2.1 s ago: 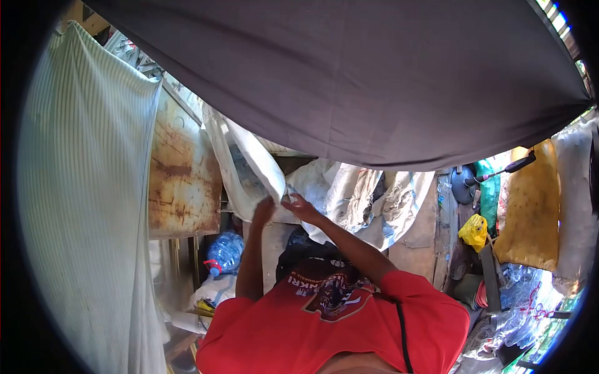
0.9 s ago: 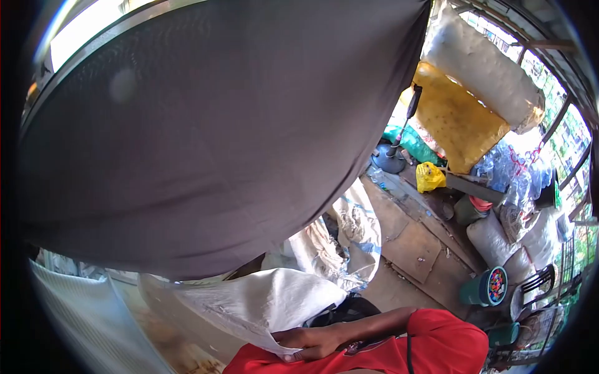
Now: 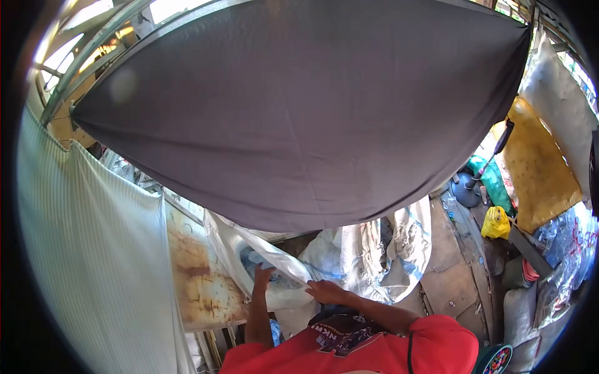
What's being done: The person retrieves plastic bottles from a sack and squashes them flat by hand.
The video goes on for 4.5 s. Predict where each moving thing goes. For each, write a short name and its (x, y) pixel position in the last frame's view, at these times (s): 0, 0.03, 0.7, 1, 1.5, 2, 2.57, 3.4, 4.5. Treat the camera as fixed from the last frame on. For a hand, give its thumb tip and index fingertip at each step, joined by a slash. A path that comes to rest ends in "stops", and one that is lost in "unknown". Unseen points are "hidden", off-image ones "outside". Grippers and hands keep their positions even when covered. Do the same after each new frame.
clear plastic bottle: (259, 264) (259, 263) (377, 273) (400, 267) (397, 260) (395, 269) (413, 259) (389, 268) (409, 257)
left hand: (275, 269)/(263, 264) (273, 269)/(260, 262) (359, 287)/(372, 271) (390, 285)/(390, 271) (378, 264)/(372, 267) (359, 274)/(371, 275) (405, 271)/(402, 252) (347, 256)/(353, 263) (377, 267)/(374, 261)
right hand: (307, 290)/(310, 289) (307, 290)/(310, 288) (391, 251)/(382, 254) (418, 256)/(405, 256) (427, 256)/(416, 248) (423, 267)/(416, 257) (427, 253)/(418, 247) (423, 270)/(418, 259) (447, 251)/(427, 245)

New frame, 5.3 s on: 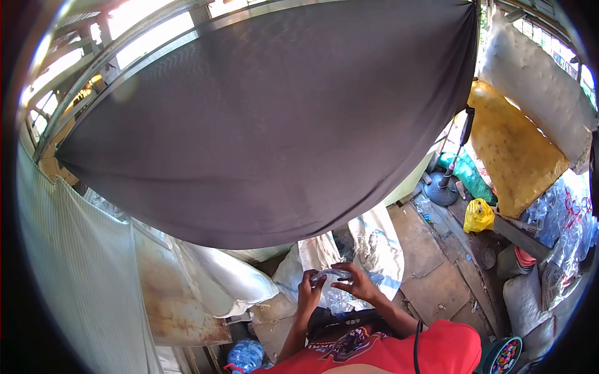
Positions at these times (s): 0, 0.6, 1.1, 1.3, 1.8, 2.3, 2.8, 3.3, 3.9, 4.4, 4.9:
clear plastic bottle: (331, 280) (339, 287) (337, 291) (335, 278) (331, 269) (333, 265) (340, 258) (336, 261) (332, 262) (335, 235) (325, 206)
left hand: (323, 278)/(317, 273) (326, 266)/(323, 272) (322, 277)/(330, 280) (320, 263)/(323, 265) (318, 260)/(319, 263) (320, 255)/(319, 260) (336, 262)/(332, 250) (327, 270)/(328, 253) (314, 260)/(319, 256) (332, 261)/(324, 243) (328, 235)/(324, 227)
right hand: (334, 285)/(335, 268) (339, 265)/(343, 265) (341, 267)/(343, 279) (340, 260)/(340, 261) (334, 261)/(340, 261) (346, 247)/(346, 264) (350, 250)/(351, 246) (333, 266)/(348, 244) (326, 269)/(338, 248) (340, 233)/(352, 211) (343, 218)/(337, 222)

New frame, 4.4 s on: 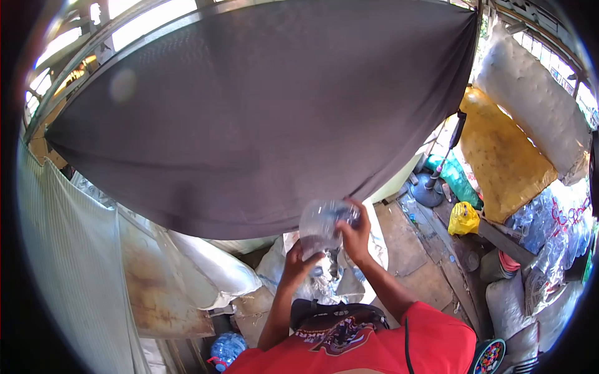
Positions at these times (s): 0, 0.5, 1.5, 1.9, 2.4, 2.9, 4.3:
clear plastic bottle: (325, 227) (317, 197) (306, 212) (332, 207) (288, 207) (289, 212) (249, 205)
left hand: (321, 253)/(313, 235) (319, 227)/(314, 218) (319, 236)/(316, 229) (326, 231)/(325, 225) (286, 228)/(296, 221) (268, 208)/(289, 211) (240, 200)/(233, 175)
right hand: (331, 225)/(343, 203) (335, 210)/(328, 213) (324, 220)/(333, 222) (345, 212)/(348, 215) (315, 235)/(318, 227) (306, 257)/(305, 256) (271, 219)/(276, 182)

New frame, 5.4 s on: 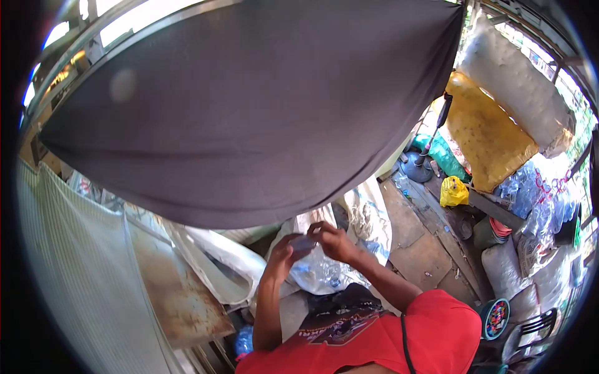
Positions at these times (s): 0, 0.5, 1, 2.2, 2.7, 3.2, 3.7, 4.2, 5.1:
clear plastic bottle: (303, 246) (301, 276) (302, 259) (302, 276) (294, 263) (293, 264) (291, 233) (308, 271) (316, 268)
left hand: (288, 249)/(300, 233) (303, 283)/(286, 261) (302, 264)/(281, 243) (300, 282)/(296, 277) (295, 264)/(284, 260) (302, 259)/(287, 258) (303, 232)/(286, 227) (305, 270)/(298, 260) (306, 270)/(313, 263)
right hand: (323, 240)/(311, 237) (307, 271)/(300, 254) (308, 255)/(310, 244) (307, 288)/(306, 265) (299, 265)/(300, 255) (305, 261)/(297, 254) (302, 240)/(294, 222) (319, 272)/(307, 262) (325, 269)/(318, 254)

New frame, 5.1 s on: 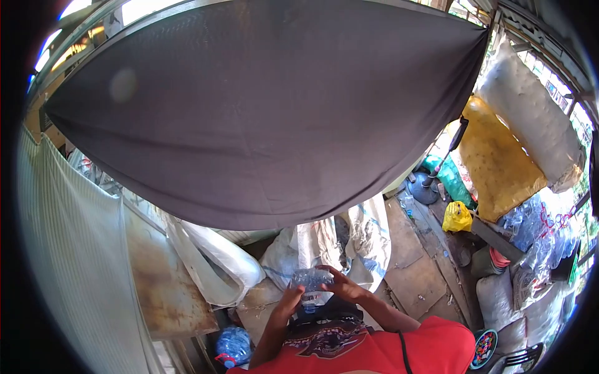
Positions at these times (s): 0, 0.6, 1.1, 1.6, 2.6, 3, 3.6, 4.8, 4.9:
clear plastic bottle: (312, 283) (300, 254) (296, 227) (290, 246) (302, 270) (314, 273) (354, 268) hidden hidden
left hand: (302, 285)/(309, 277) (291, 255)/(293, 252) (285, 228)/(289, 219) (294, 242)/(283, 223) (311, 276)/(299, 247) (321, 276)/(310, 266) (355, 256)/(349, 260) (262, 286)/(242, 274) (269, 287)/(254, 270)
right hand: (321, 287)/(316, 270) (307, 260)/(309, 245) (308, 231)/(310, 214) (305, 269)/(304, 236) (301, 294)/(300, 255) (312, 294)/(320, 268) (367, 271)/(363, 267) (284, 263)/(285, 263) (263, 269)/(266, 265)

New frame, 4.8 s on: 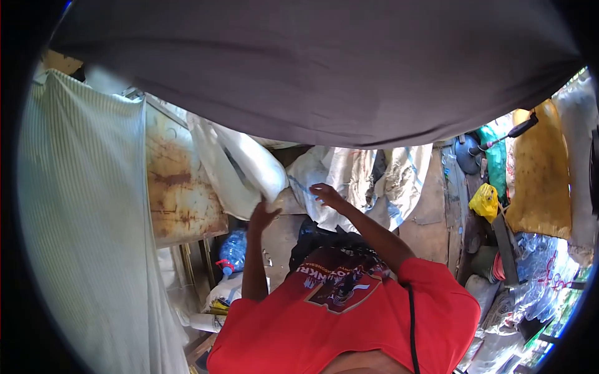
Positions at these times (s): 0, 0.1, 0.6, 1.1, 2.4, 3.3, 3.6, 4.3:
plain white woven sack: (241, 169) (244, 169) (236, 165) (252, 176) (230, 174) (257, 172) stops
clear plastic bottle: hidden hidden hidden hidden (240, 185) (383, 192) (408, 201) (409, 220)
left hand: (281, 209)/(263, 191) (288, 211)/(276, 189) (260, 189)/(262, 186) (275, 186)/(275, 183) (253, 190)/(245, 182) (366, 197)/(358, 174) (404, 216)/(403, 184) (408, 209)/(408, 202)
right hand: (310, 191)/(311, 189) (286, 192)/(291, 187) (253, 192)/(257, 189) (238, 194)/(248, 197) (278, 213)/(282, 211) (403, 189)/(410, 180) (431, 191)/(421, 189) (439, 197)/(433, 201)

